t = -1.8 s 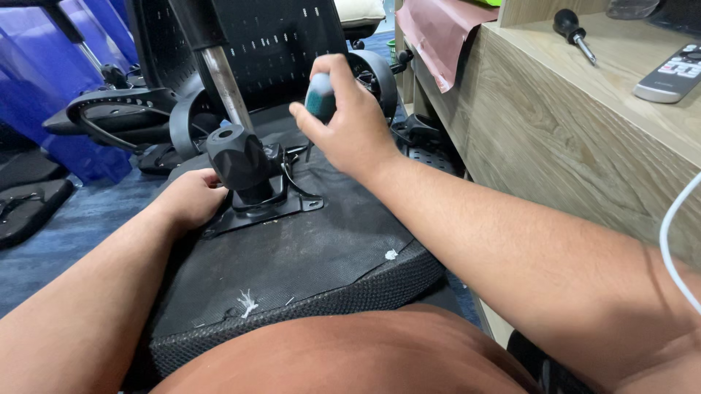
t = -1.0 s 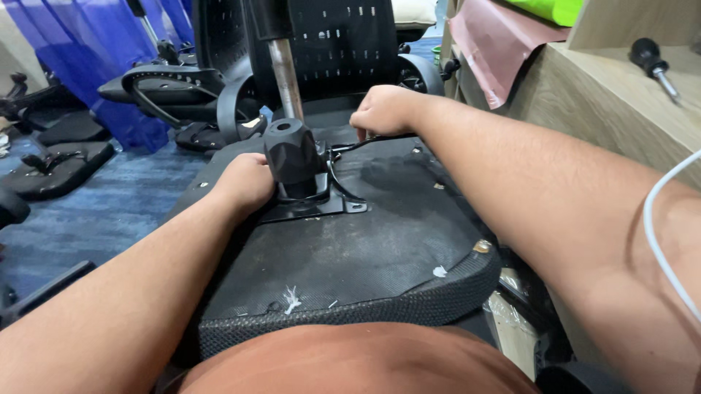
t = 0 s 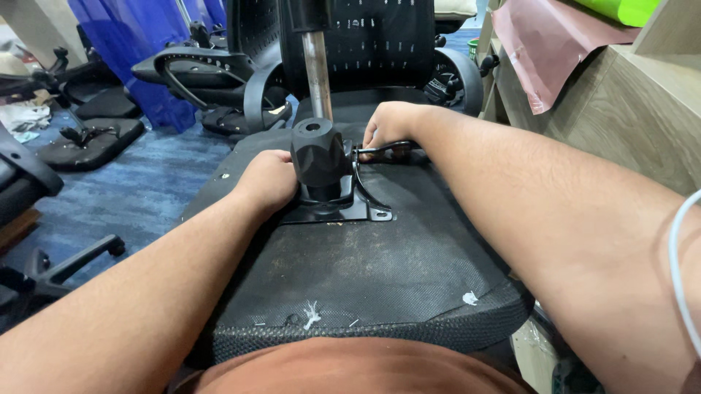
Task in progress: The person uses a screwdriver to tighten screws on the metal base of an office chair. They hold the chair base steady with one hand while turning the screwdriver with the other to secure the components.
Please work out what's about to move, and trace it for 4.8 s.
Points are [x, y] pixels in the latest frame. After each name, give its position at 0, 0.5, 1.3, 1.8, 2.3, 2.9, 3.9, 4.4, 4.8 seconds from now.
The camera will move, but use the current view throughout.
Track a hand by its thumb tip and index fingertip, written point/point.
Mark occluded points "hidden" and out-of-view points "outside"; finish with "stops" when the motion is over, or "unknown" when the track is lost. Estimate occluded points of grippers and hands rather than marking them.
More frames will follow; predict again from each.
teal-handled screwdriver: hidden hidden hidden hidden [363, 58] hidden hidden [345, 145] [348, 145]
small metal bolt: hidden hidden hidden [368, 104] [326, 25] [287, 81] [282, 94] hidden hidden
left hand: [312, 162]/[313, 173] [308, 162]/[311, 172] [307, 163]/[309, 174] [305, 163]/[308, 173] [258, 99]/[264, 112] [312, 97]/[334, 91] [279, 90]/[303, 101] [259, 134]/[266, 132] [278, 138]/[275, 145]
right hand: [367, 160]/[370, 153] [368, 154]/[370, 151] [368, 155]/[371, 155] [373, 112]/[383, 107] [330, 38]/[342, 35] [305, 85]/[305, 74] [296, 102]/[298, 100] [300, 180]/[305, 129] [303, 178]/[305, 127]

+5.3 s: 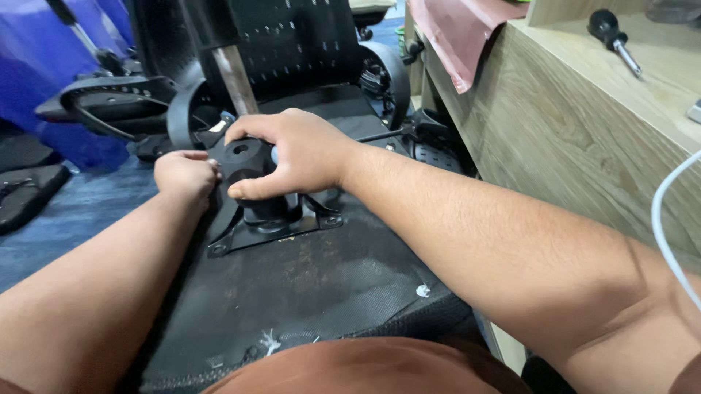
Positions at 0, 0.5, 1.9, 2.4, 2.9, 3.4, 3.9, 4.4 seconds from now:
teal-handled screwdriver: [275, 155] [287, 150] [289, 146] [295, 124] [325, 126] [348, 128] [331, 97] [336, 107]
small metal bolt: hidden hidden [312, 114] [278, 118] [239, 123] hidden hidden hidden
left hand: [216, 162]/[212, 156] [243, 144]/[237, 134] [303, 108]/[303, 95] [266, 90]/[255, 85] [237, 109]/[231, 110] [242, 155]/[233, 156] [228, 126]/[236, 138] [220, 114]/[245, 142]
right hand: [238, 196]/[233, 148] [248, 185]/[243, 140] [242, 174]/[245, 127] [246, 126]/[264, 107] unknown

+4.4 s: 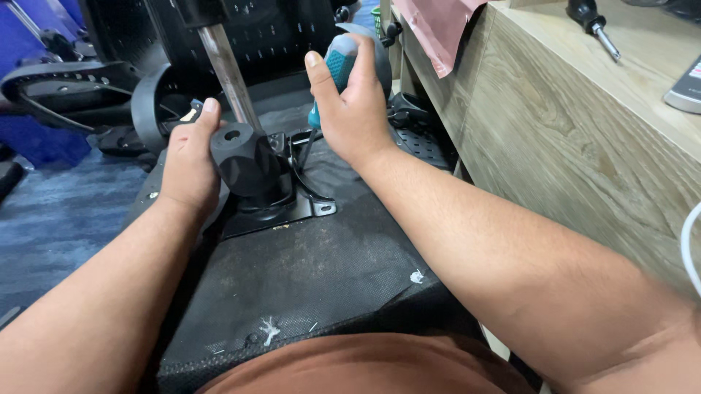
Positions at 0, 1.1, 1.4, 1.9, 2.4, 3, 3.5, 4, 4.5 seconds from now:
teal-handled screwdriver: [326, 93] [313, 60] [287, 33] [274, 10] outside [339, 107] [356, 100] [334, 104] [331, 105]
black metal chair base mechanism with knob and gas cylinder: [252, 172] [253, 182] [253, 183] [256, 181] [257, 189] [255, 186] [245, 181] stops
left hand: [208, 106]/[235, 133] [264, 166]/[254, 161] [265, 166]/[256, 162] [267, 160]/[257, 160] [267, 163]/[259, 166] [252, 142]/[234, 123] [342, 223]/[345, 159] [357, 216]/[327, 131] [358, 209]/[331, 168]
right hand: [310, 61]/[334, 44] [303, 4]/outside outside outside outside [342, 50]/[358, 35] [370, 40]/[389, 26] [332, 50]/[353, 36] [338, 67]/[362, 19]

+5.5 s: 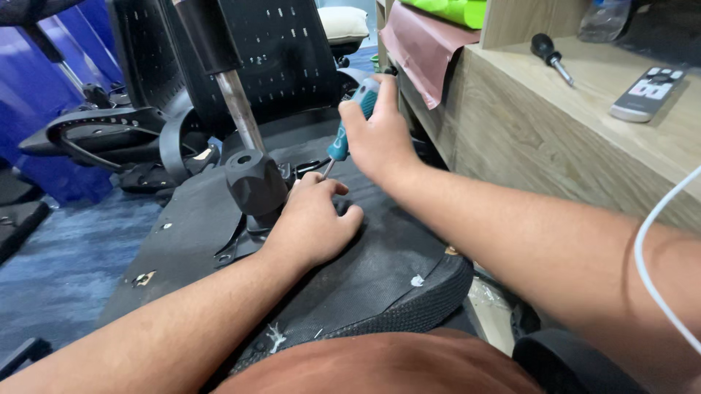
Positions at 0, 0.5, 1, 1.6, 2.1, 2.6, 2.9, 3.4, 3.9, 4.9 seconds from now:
right hand: [345, 106]/[369, 77] [341, 100]/[363, 77] [356, 104]/[372, 97] [367, 107]/[376, 90] [361, 103]/[368, 78] [355, 106]/[374, 87] [359, 105]/[369, 73] [356, 102]/[371, 85] [353, 99]/[376, 83] [378, 113]/[378, 95]

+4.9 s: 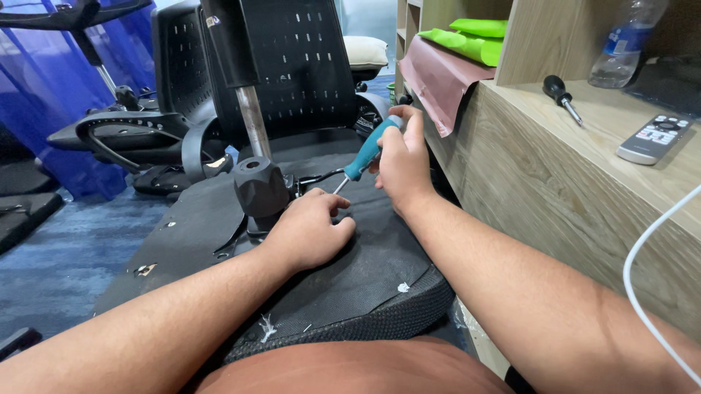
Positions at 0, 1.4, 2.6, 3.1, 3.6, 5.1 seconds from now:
right hand: [386, 133]/[388, 118] [371, 123]/[383, 115] [368, 126]/[389, 115] [371, 131]/[385, 107] [384, 128]/[386, 113] [384, 128]/[384, 108]

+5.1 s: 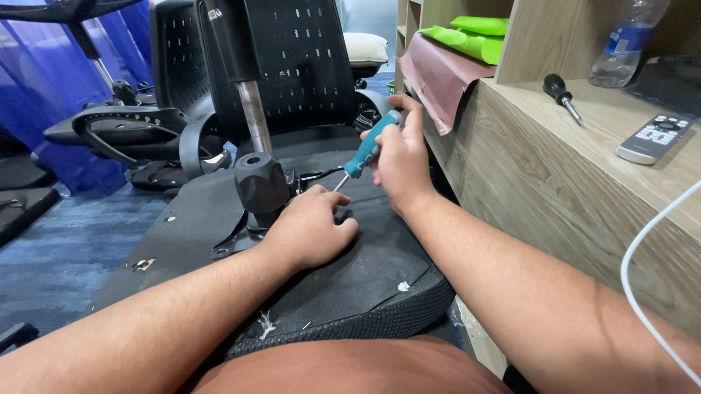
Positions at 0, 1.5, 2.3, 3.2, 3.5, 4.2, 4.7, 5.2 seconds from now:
right hand: [384, 126]/[385, 106] [379, 123]/[390, 117] [377, 123]/[389, 109] [384, 127]/[386, 117] [385, 129]/[384, 114] [372, 130]/[384, 104] [373, 127]/[387, 110] [365, 123]/[384, 109]

